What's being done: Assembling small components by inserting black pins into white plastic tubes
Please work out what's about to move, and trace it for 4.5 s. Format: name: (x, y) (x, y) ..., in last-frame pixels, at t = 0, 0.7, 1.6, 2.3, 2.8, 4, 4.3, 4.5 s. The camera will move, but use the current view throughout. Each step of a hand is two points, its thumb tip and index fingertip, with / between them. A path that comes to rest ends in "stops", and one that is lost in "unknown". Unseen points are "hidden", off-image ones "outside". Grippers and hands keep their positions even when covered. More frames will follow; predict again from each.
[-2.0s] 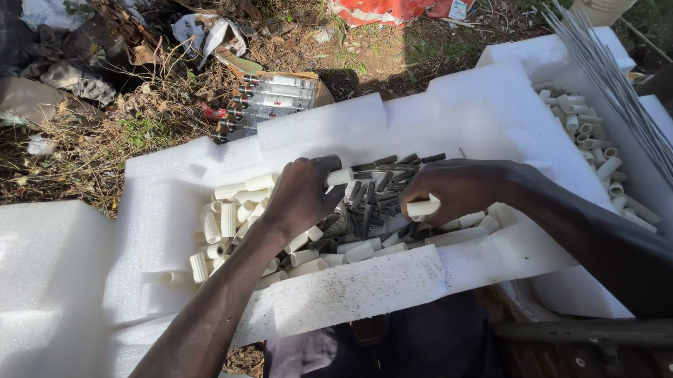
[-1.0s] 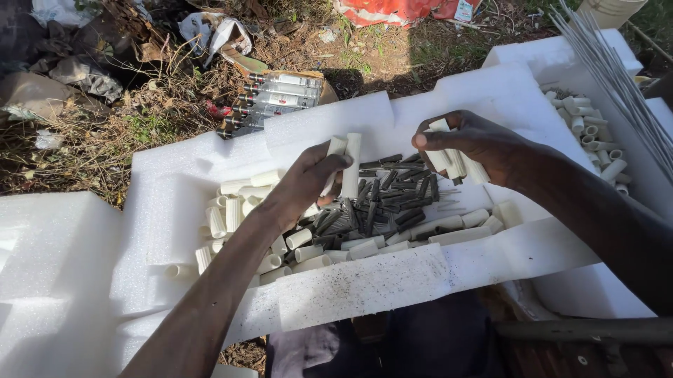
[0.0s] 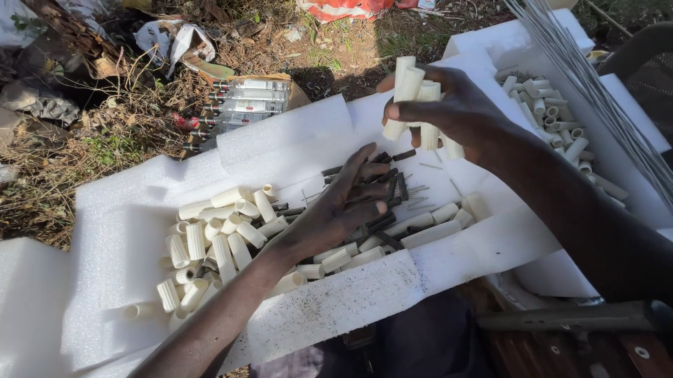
bunch of white plastic tubes: (423, 110) (562, 125) (555, 122) stops
few short white plastic tubes: hidden hidden hidden hidden hidden (343, 173) (338, 172) (328, 163)
left hand: (381, 207)/(374, 147) (394, 223)/(406, 198) (395, 247)/(405, 242) (381, 248)/(389, 243) (385, 243)/(386, 240) (354, 168)/(358, 164) (346, 165)/(346, 163) (334, 172)/(325, 161)
right hand: (387, 114)/(382, 95) (563, 129)/(580, 104) (459, 225)/(456, 204) (438, 211)/(423, 219) (426, 222)/(423, 228) (368, 164)/(344, 162) (357, 134)/(354, 139) (379, 155)/(382, 158)

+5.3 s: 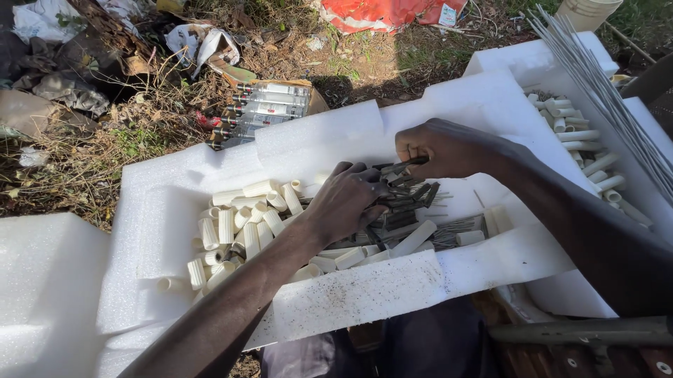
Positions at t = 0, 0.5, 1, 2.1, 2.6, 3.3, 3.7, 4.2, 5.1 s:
small bunch of black pins: hidden hidden (380, 193) (353, 184) (357, 193) (351, 166) (361, 168) (347, 175) (331, 164)
large bunch of black pins: (411, 164) (410, 180) (417, 169) (423, 149) (407, 175) (413, 169) (407, 163) stops
left hand: (383, 209)/(385, 192) (383, 203)/(383, 188) (383, 206)/(384, 195) (358, 186)/(349, 191) (359, 199)/(347, 200) (348, 153)/(360, 158) (385, 166)/(387, 180) (348, 154)/(357, 159) (340, 170)/(334, 177)
right hand: (403, 166)/(408, 162) (414, 185)/(394, 166) (418, 174)/(413, 174) (404, 135)/(408, 155) (390, 188)/(391, 181) (392, 160)/(393, 180) (389, 162)/(375, 164) (393, 154)/(392, 160) (391, 150)/(383, 166)

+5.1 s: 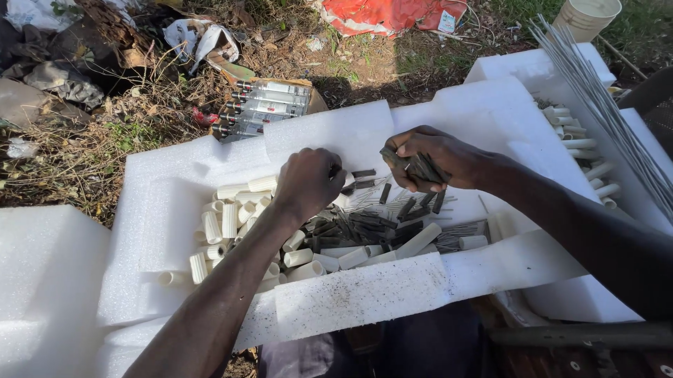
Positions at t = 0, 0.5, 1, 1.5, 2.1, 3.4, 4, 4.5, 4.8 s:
small bunch of black pins: (335, 168) (343, 195) (332, 173) (310, 193) (326, 180) (337, 213) (346, 220) (333, 179) (328, 167)
large bunch of black pins: (416, 166) (375, 180) (369, 184) (405, 159) (396, 157) (374, 218) (380, 204) (406, 150) (408, 154)
left hand: (345, 174)/(338, 181) (352, 206)/(357, 200) (351, 178)/(340, 190) (314, 202)/(319, 201) (339, 195)/(336, 196) (343, 229)/(354, 211) (348, 234)/(348, 223) (343, 170)/(355, 161) (338, 159)/(357, 148)
right hand: (398, 155)/(389, 172) (368, 182)/(361, 169) (364, 190)/(357, 165) (384, 132)/(376, 163) (377, 167)/(382, 180) (376, 234)/(373, 215) (377, 212)/(372, 206) (387, 143)/(389, 157) (380, 139)/(387, 158)

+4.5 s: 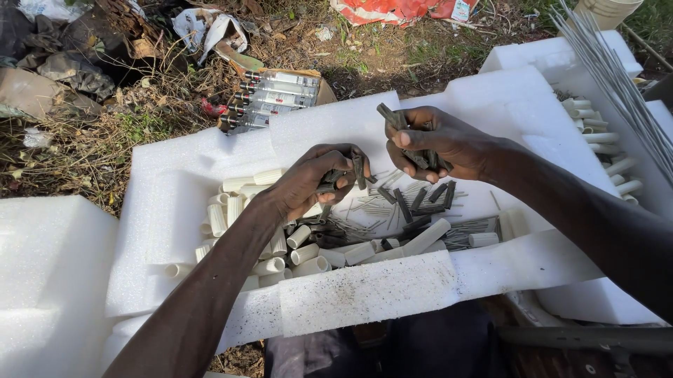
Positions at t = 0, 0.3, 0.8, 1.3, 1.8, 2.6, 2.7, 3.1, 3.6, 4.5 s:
small bunch of black pins: (341, 174) (335, 162) (330, 159) (333, 160) (336, 165) (339, 173) (343, 174) (351, 184) (357, 187) (358, 183)
large bunch of black pins: (416, 145) (418, 149) (378, 190) (383, 152) (369, 168) (391, 188) (391, 186) (397, 165) (385, 163) (380, 147)
left hand: (351, 165)/(363, 155) (345, 154)/(366, 143) (336, 135)/(348, 145) (349, 142)/(365, 133) (337, 212)/(324, 198) (347, 154)/(360, 158) (350, 156)/(366, 159) (366, 152)/(373, 166) (351, 136)/(384, 170) (356, 141)/(371, 157)
right hand: (397, 137)/(398, 152) (390, 133)/(396, 153) (375, 202)/(371, 183) (369, 167)/(374, 178) (366, 179)/(359, 168) (386, 199)/(408, 195) (387, 194)/(405, 191) (381, 174)/(379, 170) (361, 173)/(352, 158) (362, 148)/(363, 151)

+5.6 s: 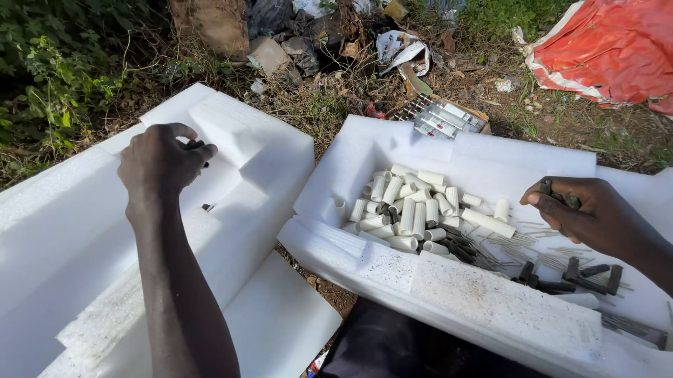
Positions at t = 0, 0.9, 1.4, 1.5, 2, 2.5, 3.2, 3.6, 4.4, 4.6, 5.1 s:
small bunch of black pins: (196, 150) (217, 185) stops
large bunch of black pins: (555, 196) (573, 209) (623, 237) (623, 265) (630, 232) (627, 235) (625, 228) outside outside outside (610, 192)
left hand: (209, 152)/(196, 139) (457, 233)/(462, 218) (541, 311)/(551, 300) (545, 320)/(556, 304) (572, 250)/(570, 241) (567, 237)/(561, 237) (581, 230)/(585, 230) (625, 262)/(612, 262) outside/(651, 293) (617, 269)/(609, 283) (571, 170)/(580, 202)
right hand: (536, 201)/(524, 209) (538, 212)/(550, 229) (600, 253)/(596, 245) (613, 284)/(603, 257) (608, 245)/(626, 249) (626, 247)/(629, 242) (612, 240)/(613, 231) outside/(669, 182) outside outside (600, 138)/(570, 165)

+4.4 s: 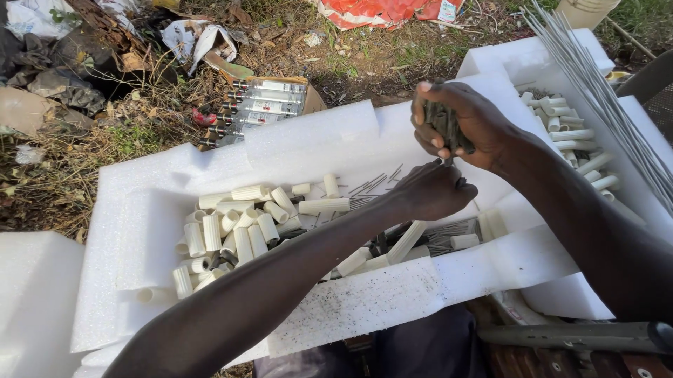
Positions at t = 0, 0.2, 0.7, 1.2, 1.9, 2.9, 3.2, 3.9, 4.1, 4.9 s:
large bunch of black pins: (445, 124) (444, 114) (357, 159) (352, 172) (343, 182) hidden hidden hidden hidden hidden
left hand: (472, 184)/(446, 199) (417, 196)/(418, 210) (343, 134)/(361, 160) (338, 137)/(383, 155) (358, 143)/(373, 147) outside (125, 351)/(120, 304) (361, 350)/(338, 284) (353, 352)/(329, 286) (327, 217)/(336, 212)
right hand: (423, 81)/(416, 122) (426, 73)/(426, 108) (335, 104)/(331, 136) (343, 103)/(331, 133) (354, 94)/(335, 86) (315, 168)/(306, 159) (307, 213)/(287, 203) (259, 291)/(211, 278) (286, 276)/(281, 267) (376, 197)/(382, 192)

